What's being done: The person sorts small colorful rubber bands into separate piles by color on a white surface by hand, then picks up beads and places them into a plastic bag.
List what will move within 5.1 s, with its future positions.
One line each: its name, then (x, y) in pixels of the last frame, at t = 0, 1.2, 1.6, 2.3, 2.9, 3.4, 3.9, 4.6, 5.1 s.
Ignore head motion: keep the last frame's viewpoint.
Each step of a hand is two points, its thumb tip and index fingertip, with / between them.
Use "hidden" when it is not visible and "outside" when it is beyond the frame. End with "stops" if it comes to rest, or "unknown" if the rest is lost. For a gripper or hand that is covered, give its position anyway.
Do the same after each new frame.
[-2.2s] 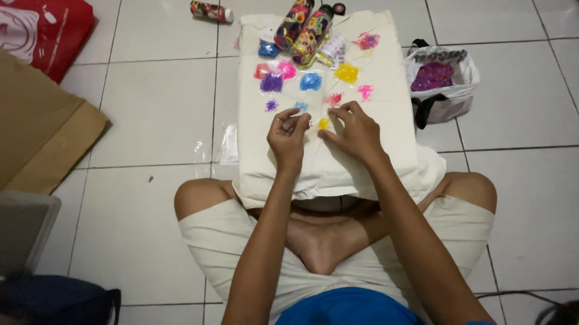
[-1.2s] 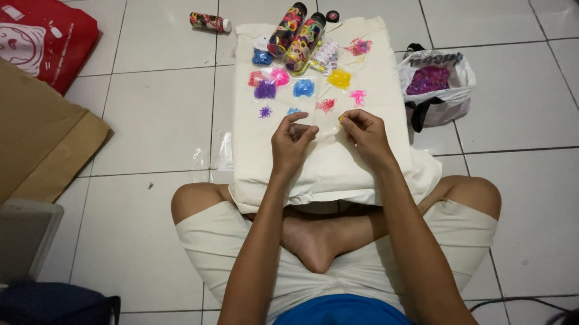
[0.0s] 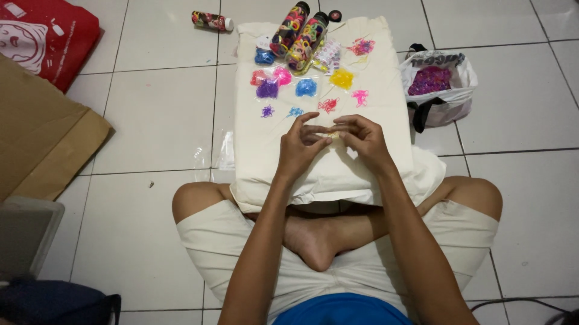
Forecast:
small bunch of yellow rubber bands: (334, 135) (322, 128) (324, 130) (322, 135) (316, 138) (318, 143) (320, 149) (355, 144) (349, 148)
small clear plastic bag: (327, 136) (325, 134) (327, 133) (321, 137) (321, 138) (324, 134) (326, 146) (355, 144) (347, 142)
left hand: (332, 143)/(318, 116) (323, 141)/(308, 114) (327, 142)/(312, 113) (329, 143)/(319, 116) (331, 147)/(323, 119) (319, 132)/(314, 126) (311, 127)/(313, 111) (340, 162)/(343, 151) (323, 144)/(321, 133)
right hand: (342, 136)/(336, 123) (349, 117)/(349, 118) (344, 117)/(339, 120) (331, 131)/(334, 128) (327, 128)/(329, 134) (335, 134)/(333, 133) (341, 138)/(344, 141) (368, 139)/(374, 112) (364, 117)/(372, 97)

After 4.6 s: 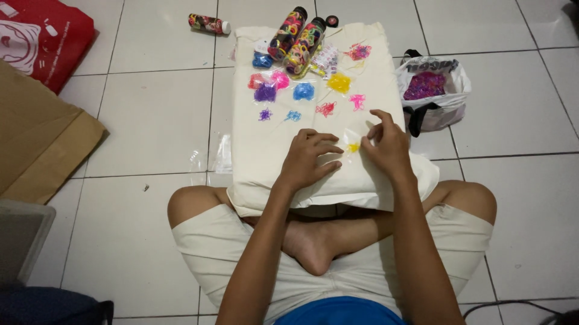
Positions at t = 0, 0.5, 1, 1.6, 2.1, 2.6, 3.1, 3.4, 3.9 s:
small clear plastic bag: (195, 161) (195, 161) (195, 161) (196, 168) (196, 165) (253, 108) (337, 105) (342, 107) (328, 99)
left hand: (339, 165)/(341, 154) (321, 147)/(319, 136) (192, 154)/(176, 149) (185, 168)/(176, 175) (182, 168)/(176, 164) (250, 115)/(238, 110) (330, 112)/(318, 107) (340, 121)/(322, 101) (324, 111)/(312, 107)
right hand: (366, 142)/(372, 116) (362, 120)/(370, 100) (365, 103)/(368, 94) (364, 108)/(365, 100) (362, 109)/(363, 102) (357, 102)/(360, 94) (349, 115)/(343, 113) (345, 113)/(354, 95) (364, 113)/(364, 91)

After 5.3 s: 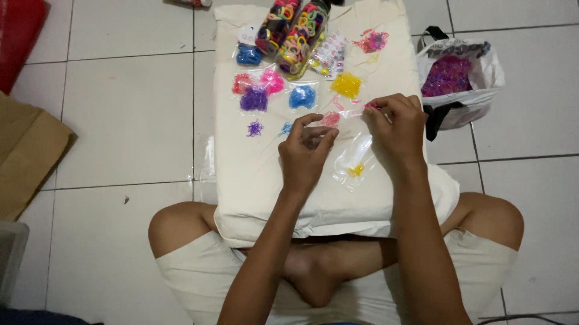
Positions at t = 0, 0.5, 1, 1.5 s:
small clear plastic bag: (338, 122) (339, 122) (342, 134) (340, 136)
small bunch of pink rubber bands: (371, 107) (367, 115) (355, 125) (344, 135)
left hand: (336, 132)/(321, 118) (336, 133)/(321, 118) (343, 140)/(328, 120) (345, 147)/(329, 119)
right hand: (368, 109)/(368, 108) (360, 118)/(363, 116) (351, 132)/(355, 123) (352, 139)/(350, 128)

